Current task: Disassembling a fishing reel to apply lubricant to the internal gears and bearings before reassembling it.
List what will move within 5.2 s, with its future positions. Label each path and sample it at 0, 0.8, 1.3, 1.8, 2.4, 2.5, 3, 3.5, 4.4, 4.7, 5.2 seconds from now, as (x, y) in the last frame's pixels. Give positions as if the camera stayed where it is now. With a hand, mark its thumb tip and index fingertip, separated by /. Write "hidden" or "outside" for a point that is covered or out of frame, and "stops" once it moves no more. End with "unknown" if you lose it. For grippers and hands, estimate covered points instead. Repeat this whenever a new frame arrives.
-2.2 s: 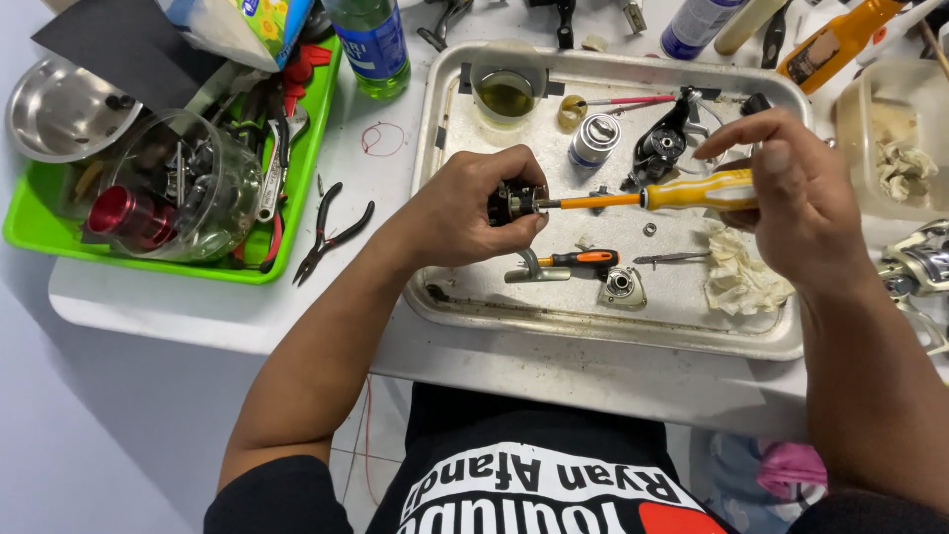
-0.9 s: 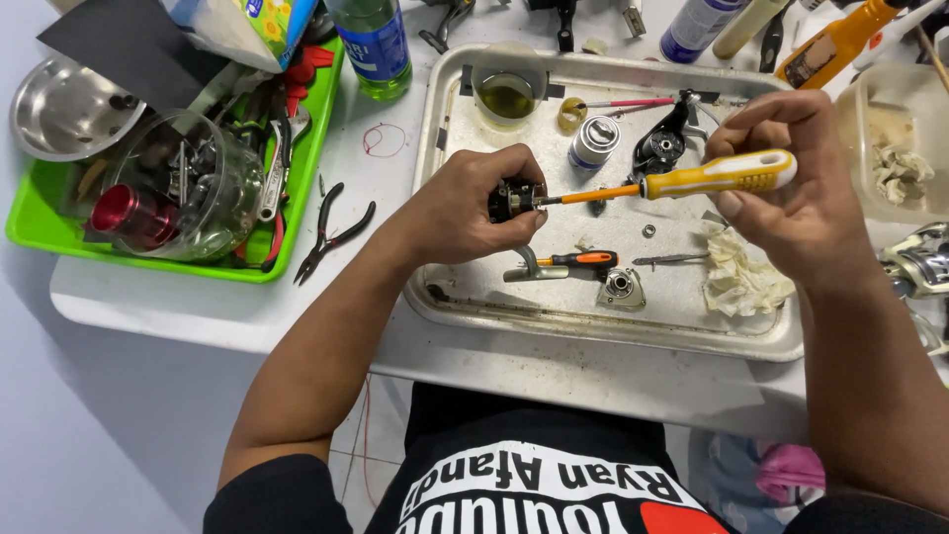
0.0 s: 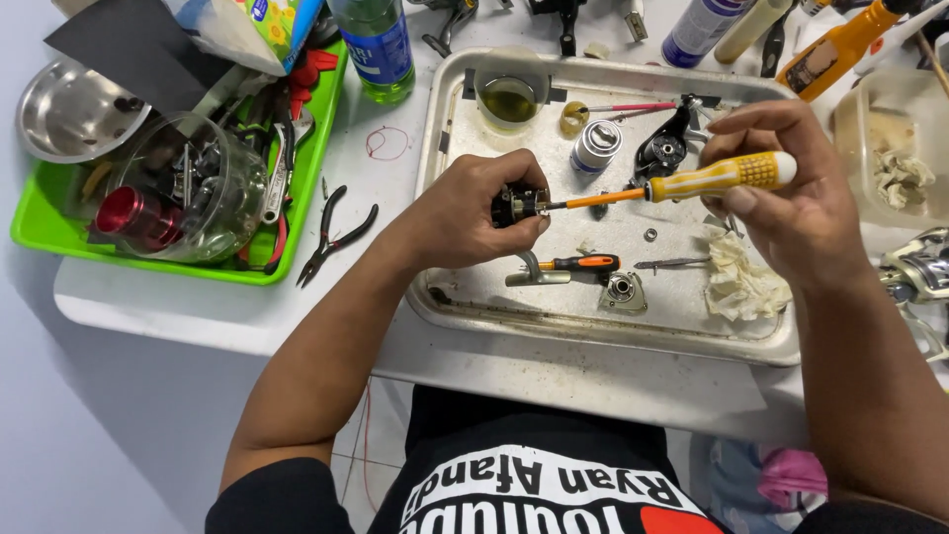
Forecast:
yellow and white screwdriver: (673, 187) (669, 178) (680, 172) (683, 178) (687, 182) (686, 188) (674, 211) (608, 186) (585, 220) stops
silver fishing reel body with shaft: (517, 206) (513, 203) (515, 202) (516, 201) (517, 199) (515, 198) (504, 179) (494, 174) (552, 243) stops
left hand: (543, 225)/(539, 206) (544, 224)/(539, 200) (542, 225)/(543, 199) (550, 222)/(548, 199) (549, 221)/(549, 195) (549, 217)/(548, 195) (538, 191)/(537, 171) (530, 189)/(529, 164) (582, 263)/(599, 169) (585, 271)/(602, 160) (587, 271)/(612, 156)
right hand: (730, 195)/(729, 137) (723, 173)/(729, 144) (731, 184)/(753, 143) (731, 188)/(752, 147) (743, 192)/(770, 148) (746, 201)/(766, 154) (728, 229)/(752, 200) (630, 198)/(621, 173) (591, 275)/(595, 216) (591, 285)/(580, 230) (596, 272)/(583, 230)

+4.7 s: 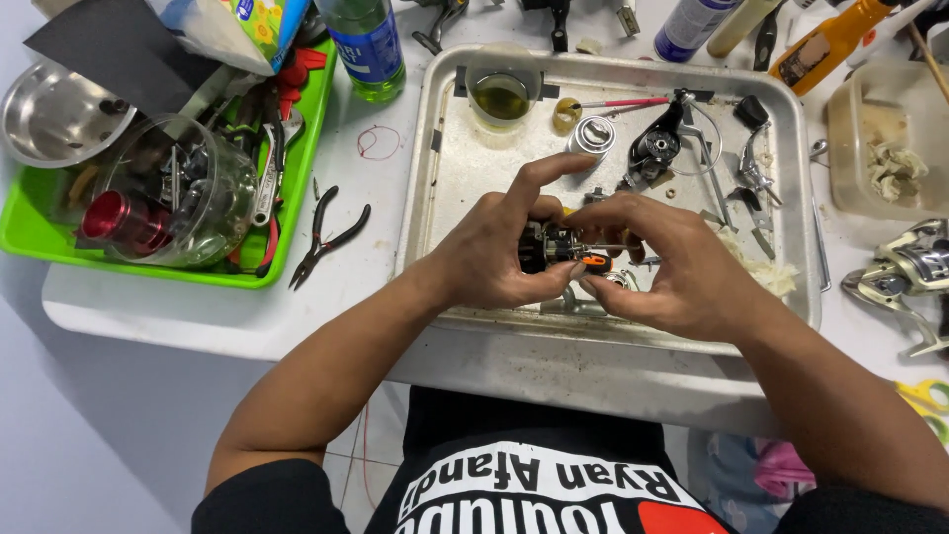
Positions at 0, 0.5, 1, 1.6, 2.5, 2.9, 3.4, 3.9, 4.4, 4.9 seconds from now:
yellow and white screwdriver: (575, 217) (575, 217) (575, 217) (575, 217) (714, 150) (708, 169) (706, 169) (712, 189) (740, 165) (591, 200)
silver fishing reel body with shaft: (547, 245) (547, 247) (548, 246) (534, 220) (521, 215) (524, 217) (525, 218) (530, 220) (526, 215) (496, 203)
small metal retainer ring plate: hidden hidden hidden hidden hidden hidden hidden hidden (565, 204) (523, 165)
left hand: (580, 269)/(596, 157) (582, 269)/(605, 153) (588, 273)/(594, 197) (574, 239)/(565, 214) (559, 233)/(557, 212) (560, 233)/(559, 213) (561, 237)/(559, 217) (564, 241)/(562, 220) (563, 227)/(568, 200) (513, 180)/(530, 157)
right hand: (586, 283)/(575, 228) (591, 269)/(578, 228) (587, 263)/(580, 229) (675, 194)/(651, 170) (772, 146)/(775, 125) (778, 160)/(785, 132) (775, 155)/(783, 132) (774, 203)/(805, 133) (814, 169)/(834, 122) (620, 220)/(620, 192)

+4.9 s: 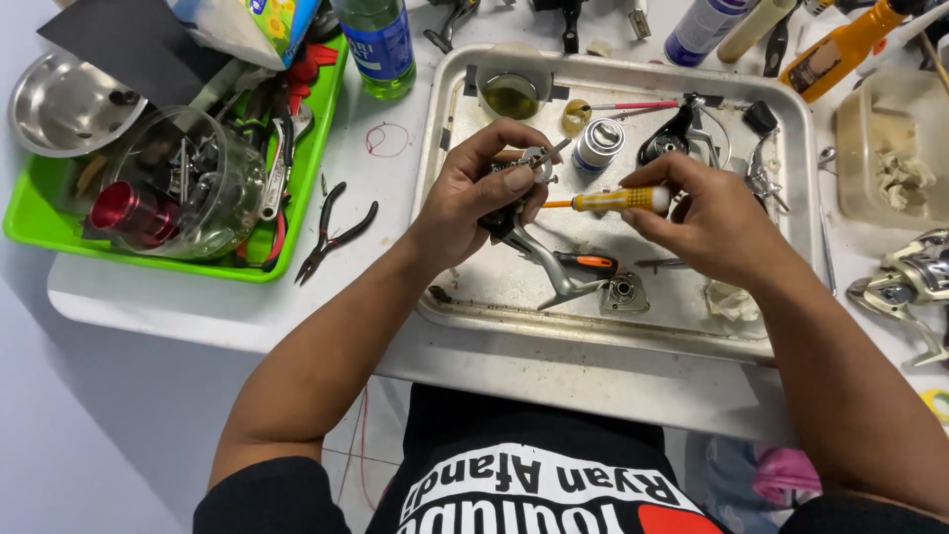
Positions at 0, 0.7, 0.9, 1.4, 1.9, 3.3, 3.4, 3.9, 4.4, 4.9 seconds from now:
yellow and white screwdriver: (601, 200) (594, 209) (592, 211) (586, 218) stops
silver fishing reel body with shaft: (509, 200) (532, 219) (532, 223) (528, 228) (523, 229) (504, 178) (515, 181) (544, 184) (591, 216) (598, 274)
small metal retainer ring plate: (537, 163) (574, 200) (571, 200) (568, 203) (582, 190) hidden hidden hidden (510, 153) (510, 153)
left hand: (526, 178)/(543, 155) (559, 215)/(577, 194) (563, 216)/(580, 195) (556, 211)/(572, 212) (548, 205)/(574, 200) (486, 108)/(537, 122) (500, 119)/(541, 124) (512, 148)/(557, 131) (568, 193)/(601, 198) (601, 224)/(632, 239)
right hand: (629, 221)/(630, 194) (586, 225)/(590, 174) (577, 217)/(576, 168) (592, 195)/(574, 185) (594, 179)/(594, 179) (613, 127)/(596, 152) (641, 158)/(598, 174) (619, 209)/(609, 204) (657, 184)/(638, 163) (616, 184)/(597, 158)

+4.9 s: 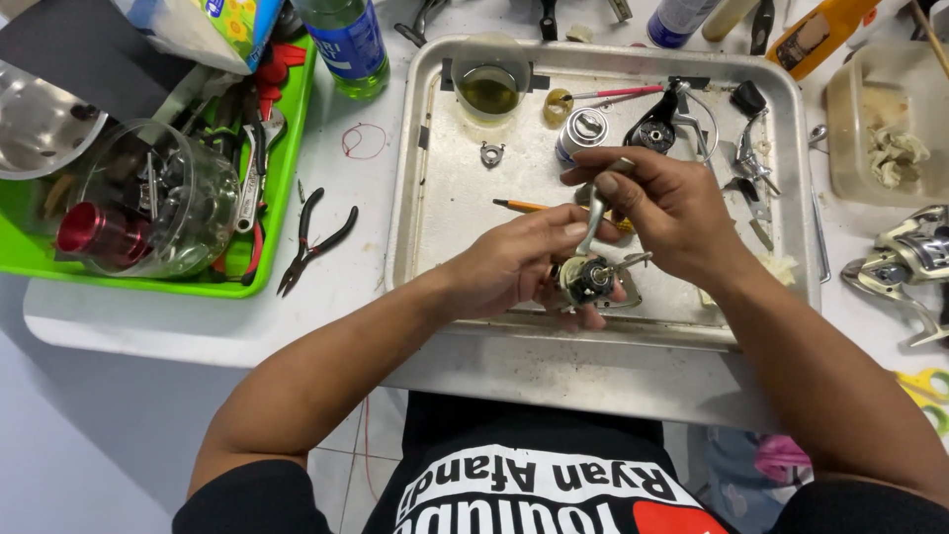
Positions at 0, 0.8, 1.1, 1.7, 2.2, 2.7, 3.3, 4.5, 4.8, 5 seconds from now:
silver fishing reel body with shaft: (584, 276) (545, 224) (547, 223) (547, 218) (545, 220) (539, 218) stops
left hand: (584, 226)/(617, 238) (549, 212)/(553, 167) (551, 214)/(551, 167) (556, 214)/(550, 162) (558, 214)/(549, 162) (567, 229)/(549, 165) stops
right hand: (599, 182)/(578, 155) (586, 219)/(596, 216) (591, 211)/(599, 217) (589, 210)/(599, 214) (588, 212)/(595, 218) (583, 218)/(593, 219) (581, 223)/(593, 217) (582, 216)/(586, 220) stops

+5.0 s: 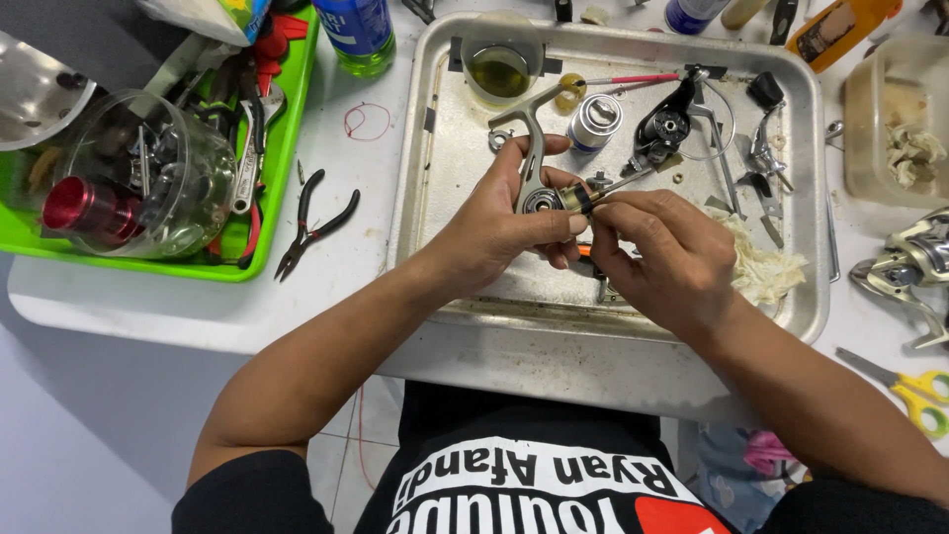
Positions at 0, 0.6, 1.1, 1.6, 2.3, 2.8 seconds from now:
silver fishing reel body with shaft: (550, 205) (550, 206) (549, 217) (552, 232) stops
left hand: (581, 220)/(568, 150) (582, 222)/(569, 150) (568, 195)/(573, 150) (580, 223)/(593, 168) (580, 216)/(586, 176) (580, 218)/(585, 182)
right hand: (596, 209)/(601, 213) (601, 206)/(608, 211) (600, 220)/(613, 215) (594, 237)/(603, 219) stops

